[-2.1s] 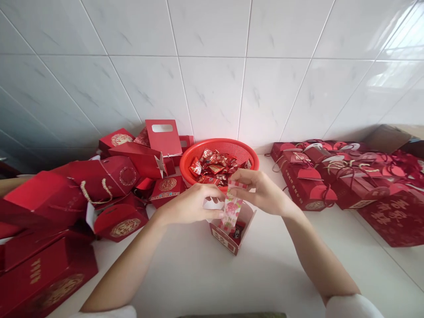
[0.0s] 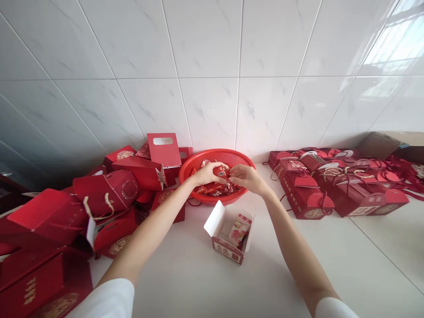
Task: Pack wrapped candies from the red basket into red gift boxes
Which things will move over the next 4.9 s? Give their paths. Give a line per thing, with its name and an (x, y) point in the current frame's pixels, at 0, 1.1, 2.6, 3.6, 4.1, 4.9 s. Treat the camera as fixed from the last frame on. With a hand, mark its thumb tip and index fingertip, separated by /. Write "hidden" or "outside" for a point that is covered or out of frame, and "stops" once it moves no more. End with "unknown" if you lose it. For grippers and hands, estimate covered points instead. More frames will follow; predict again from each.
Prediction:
red gift box with white patterned label: (231, 235) (231, 235) (235, 238) (233, 238) (243, 236) (248, 234)
few red wrapped candies: (225, 173) (236, 166) (230, 229) hidden hidden hidden
left hand: (228, 183)/(229, 171) (210, 192)/(216, 191) (219, 240)/(230, 221) (234, 232)/(231, 221) (245, 231)/(240, 227) (244, 236)/(248, 237)
right hand: (228, 179)/(230, 174) (234, 174)/(239, 167) (252, 239)/(243, 222) (247, 232)/(234, 228) (242, 245)/(241, 220) (243, 243)/(246, 225)

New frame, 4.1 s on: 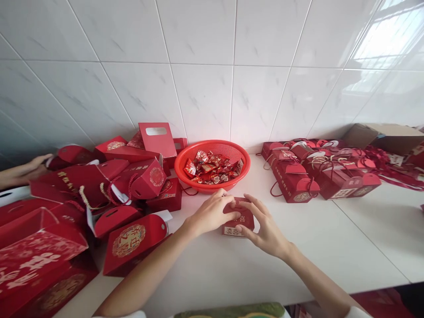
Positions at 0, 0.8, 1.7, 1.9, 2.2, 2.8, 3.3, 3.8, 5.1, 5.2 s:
red gift box with white patterned label: (238, 218) (242, 216) (337, 209) (366, 208) stops
red gift box with gold emblem: (136, 242) (136, 242) (136, 242) (136, 242) (150, 244) (196, 228) (227, 222) (218, 229) (220, 218) (220, 218)
left hand: (239, 214)/(235, 212) (239, 218)/(242, 219) (173, 203)/(172, 199) (170, 210)/(173, 211) (166, 219)/(169, 221) (205, 189)/(210, 199) (226, 202)/(225, 196) (194, 237)/(213, 204) (213, 189)/(209, 182) (210, 187)/(208, 183)

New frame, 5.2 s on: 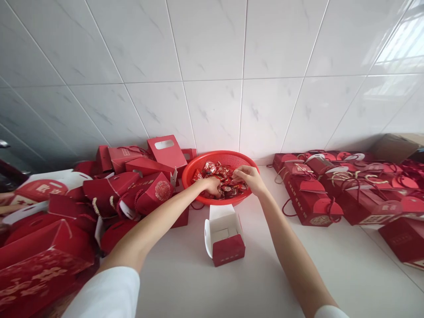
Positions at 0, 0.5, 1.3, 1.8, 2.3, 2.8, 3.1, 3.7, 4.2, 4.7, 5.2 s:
handful of red and silver wrapped candies: hidden (232, 176) (236, 174) (235, 170) (238, 172) (238, 170) (238, 169) (239, 171) (239, 171) (243, 168) (244, 167)
left hand: (217, 200)/(215, 196) (222, 179)/(229, 168) (226, 177)/(226, 167) (230, 171)/(232, 160) (210, 196)/(213, 187) (210, 182)/(211, 181) (209, 193)/(215, 181) (220, 179)/(222, 174) (223, 169)/(222, 168) (226, 155)/(228, 157) (217, 183)/(223, 178)
right hand: (232, 170)/(235, 175) (229, 174)/(231, 168) (234, 173)/(235, 171) (229, 167)/(229, 170) (234, 166)/(235, 168) (233, 165)/(234, 169) (234, 166)/(234, 168) (234, 166)/(234, 168) (236, 165)/(235, 166) (242, 161)/(244, 162) (246, 161)/(249, 162)

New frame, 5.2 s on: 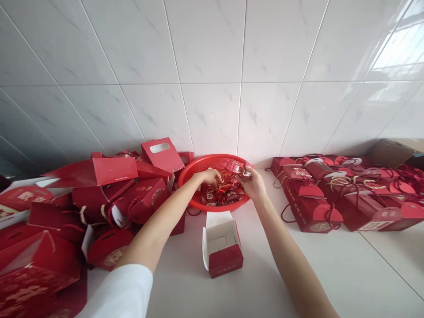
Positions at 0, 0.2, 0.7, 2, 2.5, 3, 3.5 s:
red gift box with gold emblem: (223, 247) (223, 247) (223, 247) hidden (226, 262) (229, 263) (230, 259)
handful of red and silver wrapped candies: (242, 172) (243, 173) (242, 168) (214, 257) (222, 263) (222, 263) hidden
left hand: (214, 188)/(221, 182) (216, 177)/(221, 169) (223, 182)/(225, 162) unknown
right hand: (244, 166)/(247, 167) (242, 165)/(245, 166) (241, 167)/(237, 164) (222, 246)/(209, 244) (242, 283)/(236, 245) (251, 247)/(252, 240) (241, 243)/(242, 213)

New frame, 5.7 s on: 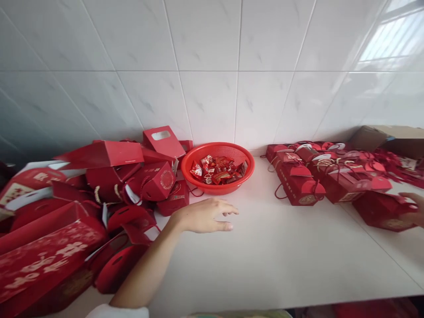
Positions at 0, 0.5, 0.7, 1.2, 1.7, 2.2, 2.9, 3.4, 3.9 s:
red gift box with cord handle: (124, 257) (124, 257) (150, 245) (202, 222) (230, 211) (226, 213) (227, 218) (225, 213) (224, 214)
left hand: (234, 228)/(240, 217) (229, 245)/(245, 253) (202, 240)/(223, 246) (199, 194)/(208, 189) (235, 205)/(238, 206) (203, 206)/(219, 197) (209, 227)/(221, 199) (208, 209)/(214, 194) (225, 160)/(224, 155)

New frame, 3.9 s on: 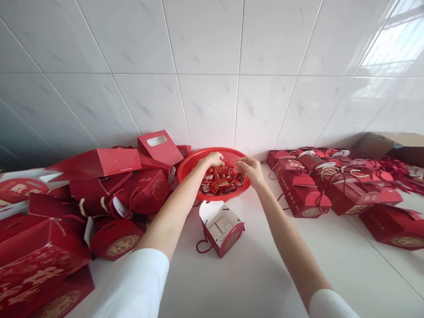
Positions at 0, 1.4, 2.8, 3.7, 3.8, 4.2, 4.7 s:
small red and white wrapped candy: hidden hidden hidden (231, 146) (230, 148) (230, 159) (232, 160)
left hand: (224, 167)/(224, 161) (234, 176)/(232, 175) unknown
right hand: (237, 160)/(238, 162) (251, 153)/(254, 159) (246, 154)/(244, 154) (246, 152)/(246, 154) (246, 151)/(246, 153) (242, 151)/(241, 153) (244, 150)/(243, 152)

